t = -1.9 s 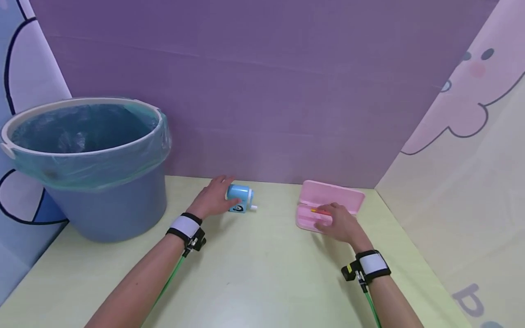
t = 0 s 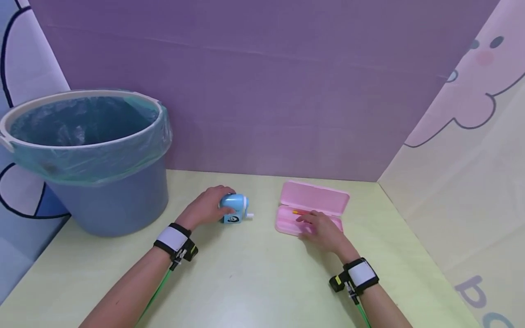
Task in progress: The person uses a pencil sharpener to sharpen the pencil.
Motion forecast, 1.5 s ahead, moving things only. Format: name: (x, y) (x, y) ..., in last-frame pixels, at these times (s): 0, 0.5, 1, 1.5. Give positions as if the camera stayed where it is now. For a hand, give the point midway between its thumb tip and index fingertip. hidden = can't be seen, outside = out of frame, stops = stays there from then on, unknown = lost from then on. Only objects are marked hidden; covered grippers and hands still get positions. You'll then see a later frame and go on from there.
blue hand-crank pencil sharpener: (235, 208) (233, 214) (243, 222) (248, 226)
left hand: (234, 201) (233, 208) (243, 214) (248, 218)
right hand: (294, 224) (289, 226) (271, 216) (253, 220)

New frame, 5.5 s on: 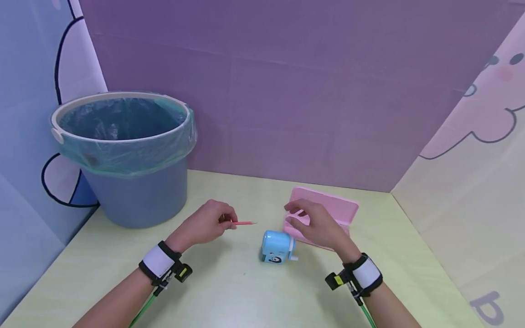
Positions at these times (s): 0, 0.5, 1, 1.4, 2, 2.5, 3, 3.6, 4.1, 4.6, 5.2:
orange-red pencil: (239, 223) (244, 239) (249, 241) (251, 240) (250, 237) (241, 238) (231, 239) stops
left hand: (235, 223) (241, 236) (247, 238) (250, 238) (251, 233) (274, 239) (269, 248) stops
right hand: (282, 213) (274, 240) (271, 239) (268, 239) (264, 237) (285, 246) (281, 256) (281, 259) (284, 263) (287, 258) (290, 252)

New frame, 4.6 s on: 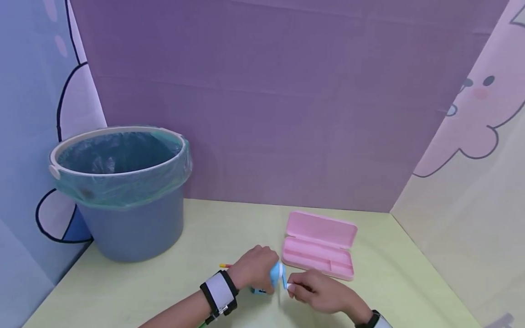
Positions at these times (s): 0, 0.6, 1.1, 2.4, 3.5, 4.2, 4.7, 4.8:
right hand: (287, 285) (290, 278) (289, 266) (282, 261) (283, 286) (284, 292) stops

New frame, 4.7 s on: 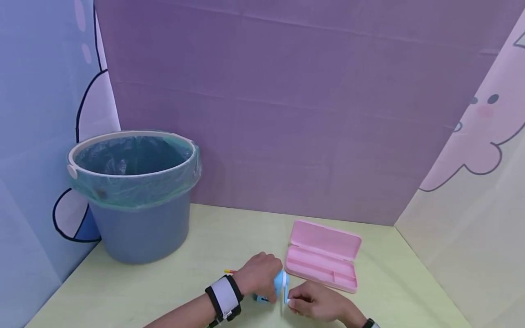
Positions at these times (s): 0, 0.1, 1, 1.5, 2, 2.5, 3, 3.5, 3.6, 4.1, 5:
right hand: (289, 299) (290, 298) (293, 292) (293, 286) (293, 279) (294, 276) (293, 270) (292, 265) (292, 264) (290, 260) (288, 263)

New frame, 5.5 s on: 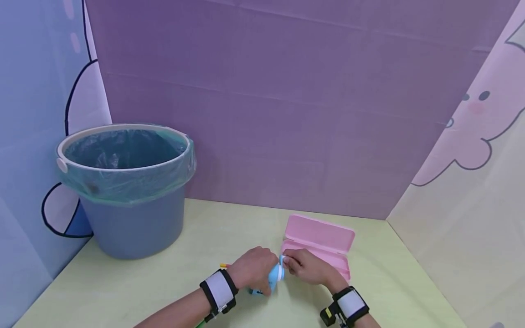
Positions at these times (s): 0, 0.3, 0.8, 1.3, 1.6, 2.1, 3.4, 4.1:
right hand: (282, 259) (281, 261) (281, 263) (278, 270) (278, 275) (282, 286) (285, 291) (287, 283)

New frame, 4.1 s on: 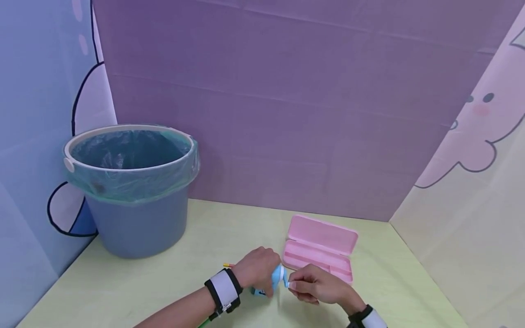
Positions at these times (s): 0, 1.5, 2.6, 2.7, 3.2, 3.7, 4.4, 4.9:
right hand: (290, 284) (290, 259) (287, 256) (287, 257) (284, 263) (283, 270) (284, 280) (284, 286)

